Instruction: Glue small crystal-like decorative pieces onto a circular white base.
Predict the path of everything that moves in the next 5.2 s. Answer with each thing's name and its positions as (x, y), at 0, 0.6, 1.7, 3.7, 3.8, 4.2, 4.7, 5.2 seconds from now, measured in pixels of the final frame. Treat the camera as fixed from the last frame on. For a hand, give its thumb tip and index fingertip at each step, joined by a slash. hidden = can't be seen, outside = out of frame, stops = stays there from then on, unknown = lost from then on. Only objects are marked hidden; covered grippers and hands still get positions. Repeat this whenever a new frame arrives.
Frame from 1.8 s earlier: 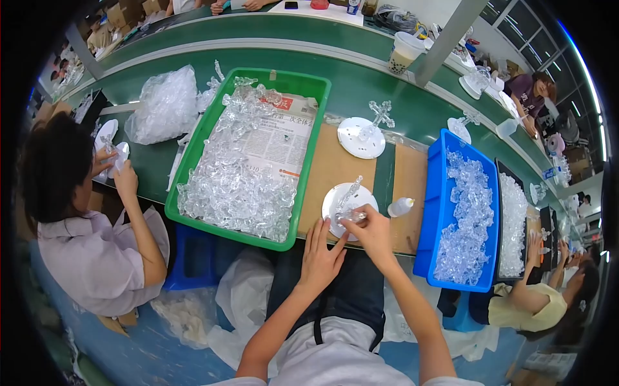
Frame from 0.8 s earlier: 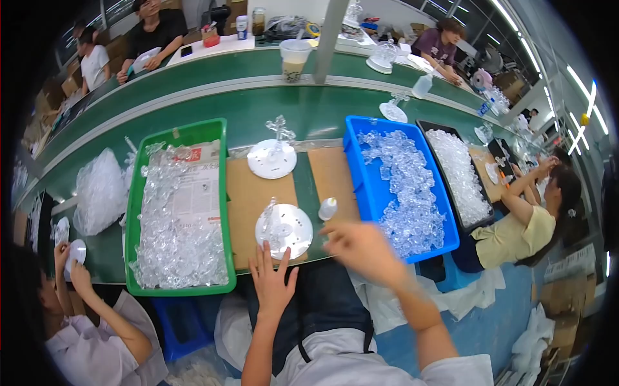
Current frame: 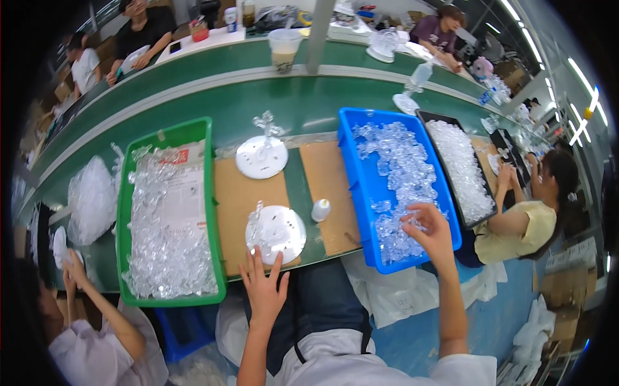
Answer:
small glue bottle with yellow nozzle: (320, 210) (320, 210) (321, 273) (318, 268) (318, 268) (320, 263) (322, 272) (295, 279)
small clear crystal ornament: (410, 218) (293, 242) (290, 245) hidden hidden (291, 245) stops
left hand: (287, 274)/(281, 253) (290, 274)/(280, 256) (282, 262)/(279, 247) unknown
right hand: (402, 230)/(406, 218) (292, 243)/(302, 234) (312, 281)/(319, 264) (310, 275)/(317, 261) (311, 276)/(318, 261) (313, 270)/(320, 255) (313, 276)/(322, 262) (288, 282)/(296, 270)

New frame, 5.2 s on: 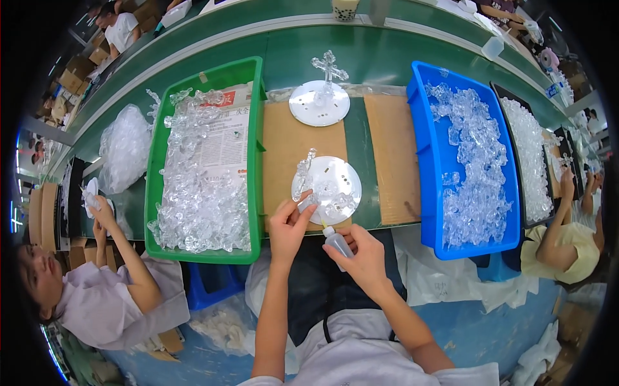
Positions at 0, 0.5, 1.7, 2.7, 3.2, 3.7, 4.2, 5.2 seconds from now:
white round base with crystal cross: (327, 190) (327, 190) (327, 190) (349, 47) (407, 33) stops
white round base with crystal cross: (319, 103) (319, 103) (319, 103) (319, 103) (305, 176) (316, 182) (336, 177) (321, 180)
small glue bottle with yellow nozzle: (338, 246) (333, 244) (382, 155) stops
clear crystal figurine: hidden hidden hidden hidden hidden (211, 101) (253, 105) (325, 212)
left hand: (314, 208)/(307, 190) (311, 210)/(305, 191) (302, 231)/(299, 216) (308, 238)/(301, 224) (318, 219)/(306, 195) (328, 216)/(308, 192) (339, 214)/(330, 193) (325, 223)/(325, 200)
right hand: (329, 247)/(340, 235) (324, 245)/(334, 231) (336, 173)/(308, 157) (345, 34)/(356, 32) (305, 140)/(294, 130) (228, 118)/(219, 106) (257, 111)/(247, 104) (334, 226)/(301, 194)

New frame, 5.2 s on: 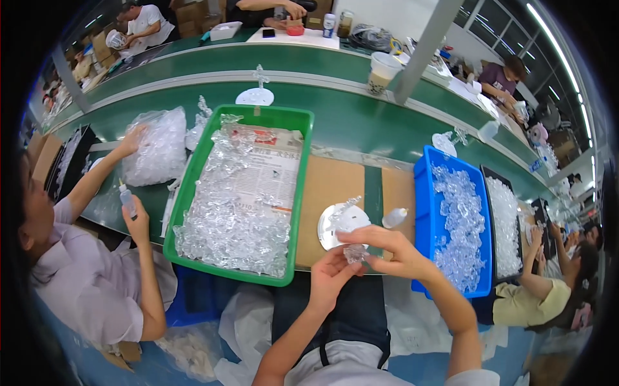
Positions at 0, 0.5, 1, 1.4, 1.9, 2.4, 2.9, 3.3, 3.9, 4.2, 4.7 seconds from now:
white round base with crystal cross: (254, 97) (254, 97) (254, 97) (254, 97) (254, 97) (254, 97) (254, 97) (254, 97) (254, 97) (254, 97) (389, 119)
clear crystal figurine: (355, 254) (366, 241) (340, 232) (339, 231) (339, 232) (338, 234) (339, 235) (335, 233) (334, 234) stops
left hand: (349, 263)/(350, 246) (329, 264)/(326, 246) (327, 266)/(327, 248) (328, 265)/(327, 249) (331, 266)/(329, 247) (336, 264)/(333, 244) (331, 265)/(334, 247) (338, 268)/(337, 244) (339, 269)/(335, 243) (331, 275)/(331, 250) (323, 273)/(323, 252)
right hand: (364, 264)/(347, 236) (357, 244)/(365, 235) (337, 234)/(342, 225) (333, 233)/(342, 224) (332, 233)/(342, 226) (331, 234)/(344, 230) (331, 234)/(345, 235) (328, 235)/(340, 235) (327, 238)/(340, 236) (388, 151)/(394, 142) (394, 108)/(396, 107)

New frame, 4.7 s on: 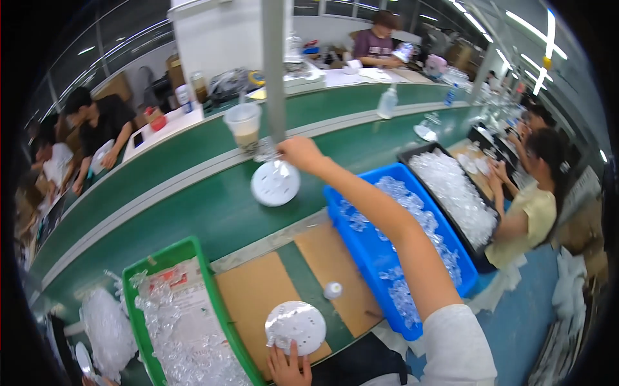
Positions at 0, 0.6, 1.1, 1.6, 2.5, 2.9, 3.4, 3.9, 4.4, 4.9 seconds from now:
white round base with crystal cross: (276, 183) (278, 250) stops
small glue bottle with yellow nozzle: (333, 290) (333, 290) (333, 290) (333, 290) (333, 290) (333, 290) (333, 290) (333, 290) (333, 290) (352, 356)
clear crystal figurine: (284, 331) (284, 331) (304, 340) (310, 331) (294, 338) stops
small clear crystal ornament: hidden hidden hidden hidden (401, 279) (389, 262) (341, 342) (312, 333) (313, 333) (308, 334)
left hand: (307, 358)/(294, 342) (314, 348)/(301, 335) (328, 357)/(317, 344) (330, 357)/(320, 343) (319, 357)/(306, 341) (317, 355)/(307, 338) (320, 366)/(316, 359) (309, 354)/(303, 344) (308, 346)/(302, 334) (303, 349)/(297, 335)
right hand: (281, 157)/(283, 154) (301, 232)/(295, 214) (302, 345)/(301, 330) (308, 338)/(312, 329) (301, 345)/(301, 333) (391, 265)/(385, 256) (344, 337)/(356, 328) (312, 334)/(325, 321) (337, 295)/(351, 274) (347, 363)/(350, 345)

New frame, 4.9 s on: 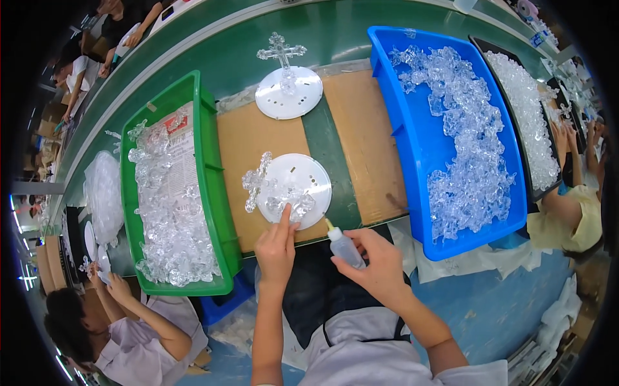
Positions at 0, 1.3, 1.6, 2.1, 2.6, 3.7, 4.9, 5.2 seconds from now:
small glue bottle with yellow nozzle: (345, 250) (330, 249) (327, 251) (336, 251) (337, 253) (307, 240) (352, 162) (352, 162)
small clear crystal ornament: (302, 206) (306, 208) (306, 208) (306, 207) (310, 196) (312, 195) (312, 195) hidden
left hand: (294, 225)/(289, 204) (296, 227)/(291, 206) (296, 227)/(291, 206) (298, 226)/(293, 205) (303, 214)/(295, 195) (286, 204)/(273, 184) (288, 233)/(278, 219) (295, 231)/(285, 218)
right hand: (339, 258)/(348, 234) (322, 258)/(332, 237) (320, 258)/(332, 238) (328, 257)/(339, 239) (330, 257)/(340, 237) (304, 245)/(314, 228) (358, 200)/(379, 161) (294, 198)/(298, 182)

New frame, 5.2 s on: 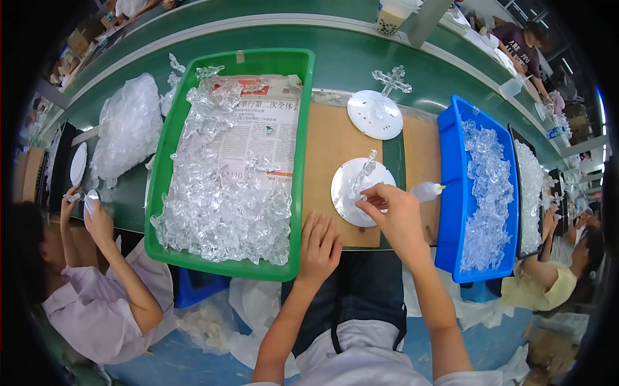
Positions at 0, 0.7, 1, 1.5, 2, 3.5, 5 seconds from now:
white round base with crystal cross: (364, 192) (366, 192) (390, 63) (407, 60) stops
white round base with crystal cross: (374, 115) (374, 115) (374, 115) (374, 115) (344, 174) (346, 173) (336, 175)
clear crystal figurine: hidden hidden hidden hidden hidden (340, 184) (322, 177)
left hand: (336, 237)/(333, 222) (337, 235)/(335, 220) (331, 238)/(329, 224) (327, 241)/(326, 229) (348, 231)/(342, 204) (346, 228)/(337, 204) (333, 224)/(330, 198)
right hand: (362, 206)/(369, 193) (376, 158)/(357, 151) (451, 52)/(446, 42) (412, 42)/(419, 36) (363, 146)/(341, 137) (336, 189)/(352, 188) (465, 159)/(469, 147)

